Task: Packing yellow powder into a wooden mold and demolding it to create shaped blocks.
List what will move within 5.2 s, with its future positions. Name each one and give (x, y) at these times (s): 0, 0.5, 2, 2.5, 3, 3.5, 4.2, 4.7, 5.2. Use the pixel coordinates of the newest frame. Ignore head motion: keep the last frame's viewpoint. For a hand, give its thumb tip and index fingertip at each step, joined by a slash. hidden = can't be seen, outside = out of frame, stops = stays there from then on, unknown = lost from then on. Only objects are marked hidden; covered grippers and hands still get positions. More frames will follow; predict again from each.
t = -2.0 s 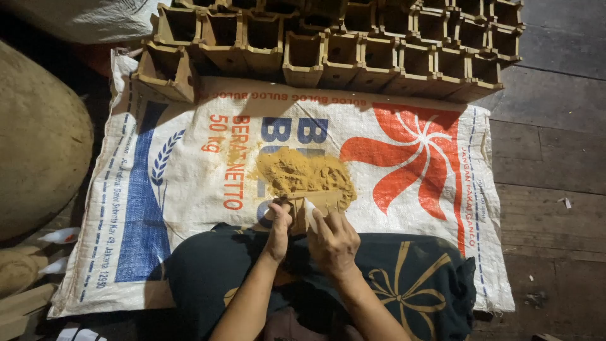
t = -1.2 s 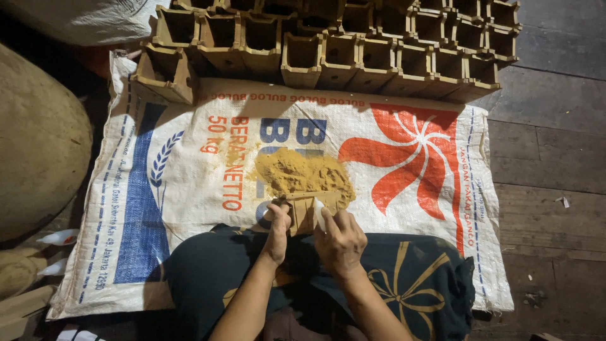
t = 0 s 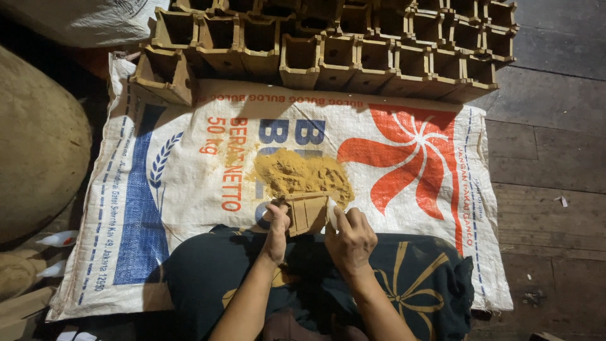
wooden box mold: (308, 212) (309, 213) (310, 212) (311, 206) (310, 206) (313, 206) (254, 168) (243, 160) (279, 173)
small white glue bottle: (332, 213) (339, 213) (344, 213) (299, 219) (292, 220) (304, 216) (392, 193) (395, 188) (395, 188)
left hand: (268, 212)/(284, 202) (270, 212)/(290, 202) (267, 202)/(283, 223) (266, 209)/(290, 199) (278, 214)/(285, 202) (270, 208)/(302, 206) (258, 190)/(250, 177) (250, 178)/(241, 168) (277, 189)/(270, 168)
right hand: (336, 215)/(335, 208) (341, 215)/(341, 207) (342, 211)/(346, 207) (302, 226)/(304, 215) (295, 228)/(297, 212) (305, 221)/(310, 210) (385, 192)/(397, 190) (391, 197)/(417, 186) (322, 203)/(325, 199)

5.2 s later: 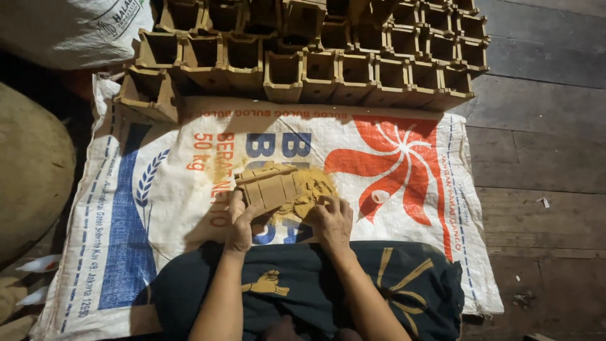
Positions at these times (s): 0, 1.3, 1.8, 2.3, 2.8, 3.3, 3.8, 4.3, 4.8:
wooden box mold: (266, 188) (288, 196) (291, 198) (290, 197) (282, 193) (290, 194) (290, 196) (290, 195) (295, 199)
left hand: (264, 203)/(257, 182) (286, 220)/(263, 190) (287, 223)/(269, 191) (286, 223)/(265, 190) (288, 216)/(261, 186) (289, 220)/(267, 186) (287, 218)/(266, 187) (290, 219)/(268, 187) (292, 223)/(272, 192)
right hand: (310, 215)/(313, 211) (317, 214)/(321, 202) (314, 217)/(323, 204) (315, 213)/(325, 202) (326, 209)/(325, 205) (308, 211)/(319, 199) (317, 210)/(330, 192) (316, 208)/(330, 190) (298, 217)/(327, 190)

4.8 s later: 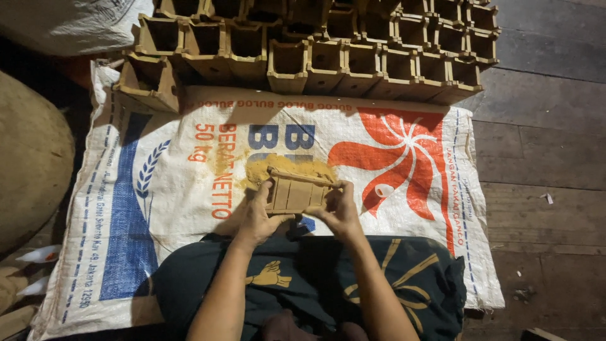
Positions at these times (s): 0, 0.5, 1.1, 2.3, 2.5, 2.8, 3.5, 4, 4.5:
wooden box mold: (298, 193) (282, 184) (285, 185) (290, 186) stops
left hand: (295, 217)/(274, 185) (293, 208)/(263, 179) (288, 207)/(264, 181) (296, 210)/(272, 179) (296, 211)/(271, 181) (286, 209)/(271, 182) (280, 213)/(268, 179) (285, 229)/(287, 184) (293, 215)/(276, 180)
right hand: (301, 211)/(330, 184) (325, 204)/(328, 207) (281, 212)/(288, 193) (328, 210)/(327, 208) (338, 212)/(339, 211) (295, 203)/(296, 204) (269, 228)/(268, 210) (273, 207)/(298, 167) (330, 212)/(328, 212)

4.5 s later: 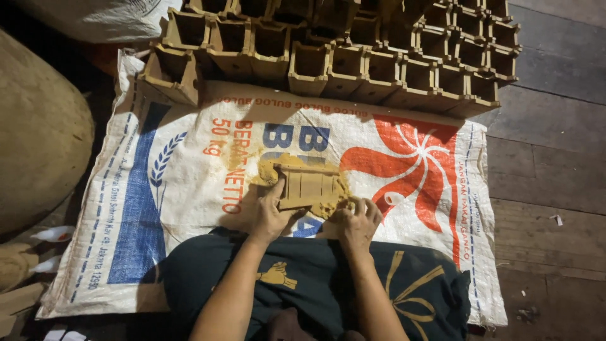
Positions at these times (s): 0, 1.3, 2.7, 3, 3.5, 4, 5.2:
left hand: (303, 213)/(290, 177) (305, 212)/(296, 179) (298, 220)/(293, 183) (300, 215)/(293, 182) (288, 218)/(293, 185) (295, 210)/(287, 179) (295, 219)/(292, 184)
right hand: (339, 213)/(337, 212) (328, 193)/(336, 189) (318, 203)/(354, 184) (318, 201)/(357, 185) (297, 198)/(325, 175) (342, 213)/(343, 211) (336, 215)/(343, 199)

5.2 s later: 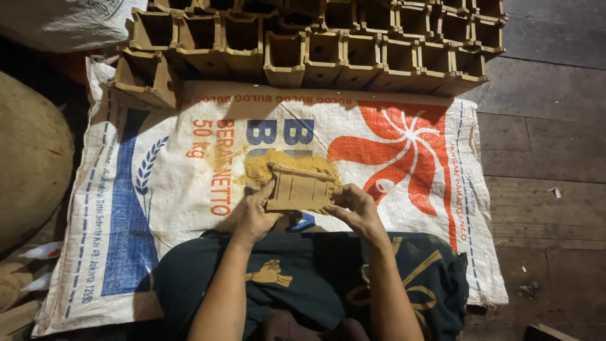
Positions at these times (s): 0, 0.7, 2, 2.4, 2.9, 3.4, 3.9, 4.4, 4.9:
right hand: (324, 210)/(331, 193) (326, 203)/(338, 188) (328, 206)/(336, 190) (339, 192)/(345, 183) (332, 203)/(339, 201) (318, 213)/(330, 202) (321, 206)/(339, 188) (335, 207)/(336, 198) (334, 194)/(340, 196)

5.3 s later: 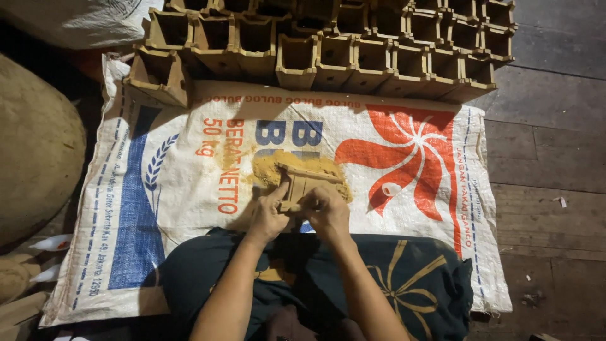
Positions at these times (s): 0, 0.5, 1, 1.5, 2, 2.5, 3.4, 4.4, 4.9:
small white glue bottle: (390, 189) (390, 189) (390, 189) (390, 189) (390, 189) (391, 195) (347, 198) (290, 221) (288, 222)
left hand: (292, 210)/(289, 179) (298, 211)/(288, 180) (297, 208)/(282, 177) (293, 210)/(287, 178) (297, 207)/(283, 178) (299, 205)/(281, 173) (299, 204)/(277, 171) (289, 205)/(274, 178) (283, 212)/(273, 179)
right hand: (297, 207)/(303, 205) (334, 186)/(334, 189) (335, 212)/(343, 207) (291, 205)/(299, 203) (366, 188)/(375, 190) (385, 188)/(387, 193) (338, 210)/(348, 191) (292, 227)/(296, 213) (292, 228)/(294, 213)

